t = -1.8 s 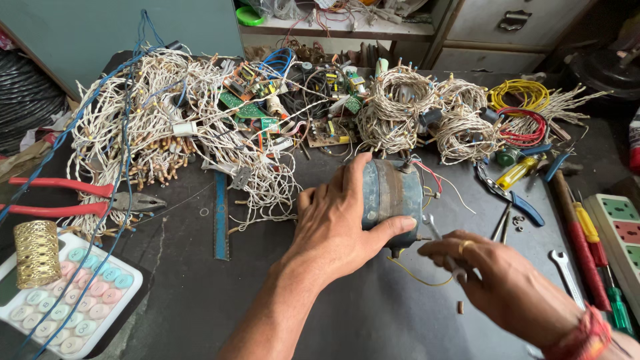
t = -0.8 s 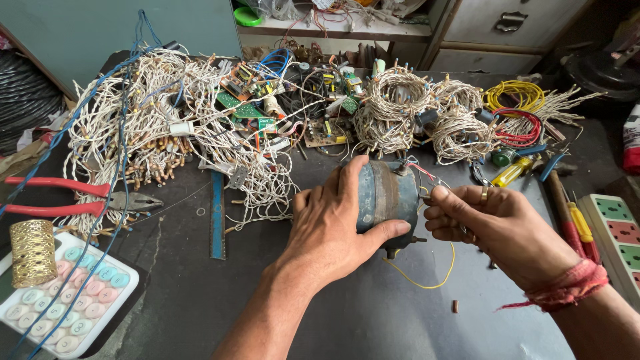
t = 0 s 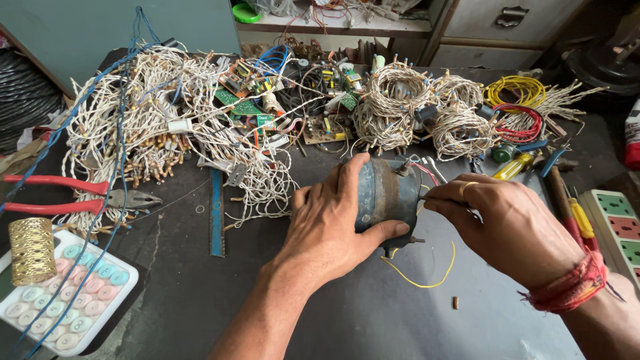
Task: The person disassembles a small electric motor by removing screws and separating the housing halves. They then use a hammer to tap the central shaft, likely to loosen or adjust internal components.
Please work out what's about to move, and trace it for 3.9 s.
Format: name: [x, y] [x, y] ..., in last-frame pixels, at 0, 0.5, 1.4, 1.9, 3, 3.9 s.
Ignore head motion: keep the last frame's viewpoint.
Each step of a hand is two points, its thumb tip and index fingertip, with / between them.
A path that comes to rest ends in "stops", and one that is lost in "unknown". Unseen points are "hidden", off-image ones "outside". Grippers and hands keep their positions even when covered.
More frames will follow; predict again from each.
small steel wrench: [440, 177] [454, 184] [447, 179] [457, 194] hidden [471, 175]
small hex nut: [425, 199] [428, 199] [424, 199] [429, 200] [511, 218] hidden
right hand: [435, 209]/[430, 198] [437, 213]/[443, 196] [430, 210]/[433, 198] [426, 207]/[437, 199] [517, 225]/[524, 213] [469, 201]/[457, 189]

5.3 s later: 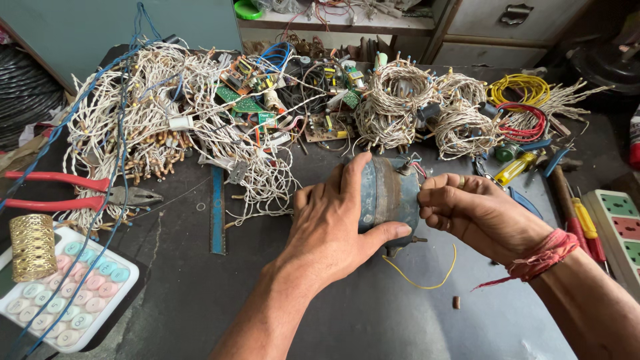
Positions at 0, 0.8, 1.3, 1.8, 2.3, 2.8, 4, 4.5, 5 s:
small steel wrench: hidden hidden hidden [526, 172] [554, 209] [475, 206] [442, 215] stops
left hand: [406, 233]/[361, 150] [406, 232]/[362, 151] [407, 234]/[362, 151] [404, 232]/[360, 150] [406, 232]/[361, 151] [404, 230]/[345, 147] [341, 171]/[323, 191] [353, 188]/[345, 194] [344, 195]/[344, 191]
right hand: [436, 195]/[426, 196] [439, 182]/[429, 193] [446, 190]/[436, 193] [540, 183]/[537, 188] [522, 215]/[528, 210] [442, 199]/[438, 198] [414, 213]/[416, 203] stops

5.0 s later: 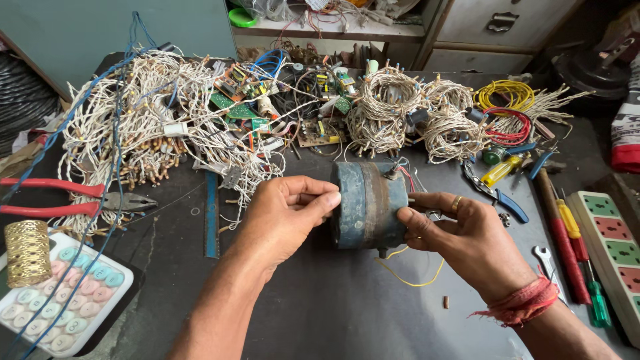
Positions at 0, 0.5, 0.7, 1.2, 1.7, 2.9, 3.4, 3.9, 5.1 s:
blue electric motor: [371, 205] [370, 206] [369, 206] [370, 205] [370, 207] [364, 201] [366, 203] [369, 202] [358, 191]
small steel wrench: [435, 216] [436, 217] [434, 218] [435, 218] [436, 216] [441, 217] [414, 202] [431, 220] [531, 233]
long steel bolt: hidden hidden [336, 202] hidden hidden hidden [390, 223] [405, 229] [503, 224]
left hand: [337, 199]/[336, 195] [331, 193]/[320, 208] [328, 189]/[318, 211] [340, 191]/[333, 226] [341, 194]/[337, 232] [373, 241]/[332, 165] [383, 236]/[334, 168] [386, 240]/[339, 169] [373, 227]/[319, 159]
right hand: [405, 215]/[408, 207] [408, 219]/[404, 211] [404, 218]/[409, 211] [406, 218]/[411, 211] [407, 217]/[411, 209] [412, 208]/[414, 212] [400, 229]/[402, 236] [414, 254]/[420, 255] [506, 241]/[519, 249]

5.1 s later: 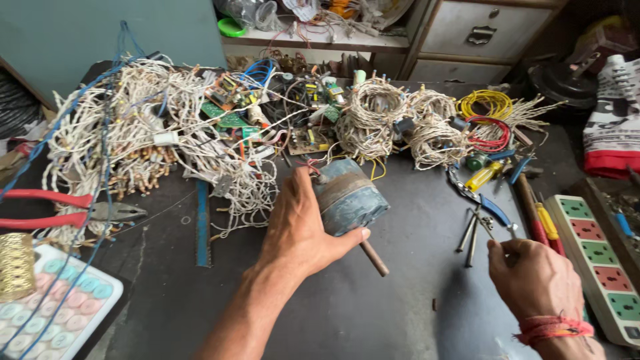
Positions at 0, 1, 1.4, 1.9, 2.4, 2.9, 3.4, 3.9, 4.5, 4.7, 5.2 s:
blue electric motor: [349, 199] [333, 205] [326, 202] stops
small steel wrench: [513, 237] [379, 228] [382, 215] [410, 211] [407, 189] [387, 193] [380, 191] [376, 193] [391, 229] [382, 227] [381, 215]
long steel bolt: [487, 229] [472, 236] stops
left hand: [364, 234]/[311, 168] [330, 187]/[285, 149] [336, 202]/[302, 164] [341, 246]/[311, 153] [340, 234]/[314, 156] [357, 248]/[319, 155] [356, 243]/[319, 155] [355, 244]/[320, 154] [350, 234]/[316, 155] [351, 234]/[317, 158] [352, 241]/[321, 161]
right hand: [490, 245]/[502, 253] [387, 256]/[372, 236] [395, 237]/[387, 210] [410, 219]/[407, 206] [419, 168]/[413, 181] [389, 171]/[392, 188] [373, 177]/[376, 196] [364, 186]/[375, 201] [381, 239]/[381, 228] [387, 231]/[385, 232] [368, 233]/[370, 224]

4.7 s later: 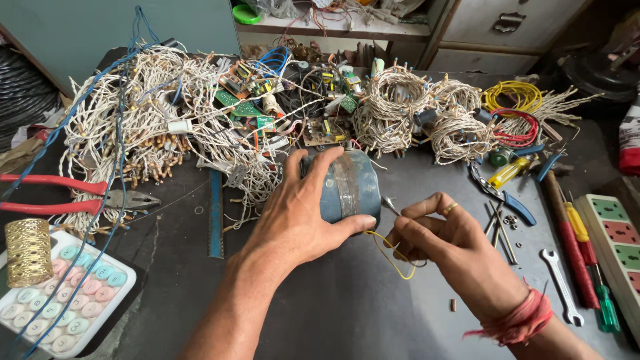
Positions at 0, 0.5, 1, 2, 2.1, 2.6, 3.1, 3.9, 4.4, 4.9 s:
small steel wrench: [402, 220] [400, 207] [402, 193] [418, 191] [447, 183] [434, 199] [423, 211] [426, 212] [424, 209] [421, 214]
small hex nut: [384, 201] [386, 206] [383, 202] [383, 204] [383, 204] [384, 209] stops
left hand: [369, 227]/[334, 147] [370, 233]/[339, 149] [369, 233]/[340, 148] [370, 235]/[338, 149] [368, 235]/[338, 150] [365, 240]/[340, 149] stops
right hand: [407, 224]/[404, 225] [386, 226]/[388, 217] [416, 193]/[403, 180] [432, 190]/[451, 152] [458, 181]/[491, 137] [388, 197]/[389, 221] [397, 219]/[388, 212] [393, 223]/[392, 204] [396, 214]/[391, 223] [391, 218]/[391, 224]

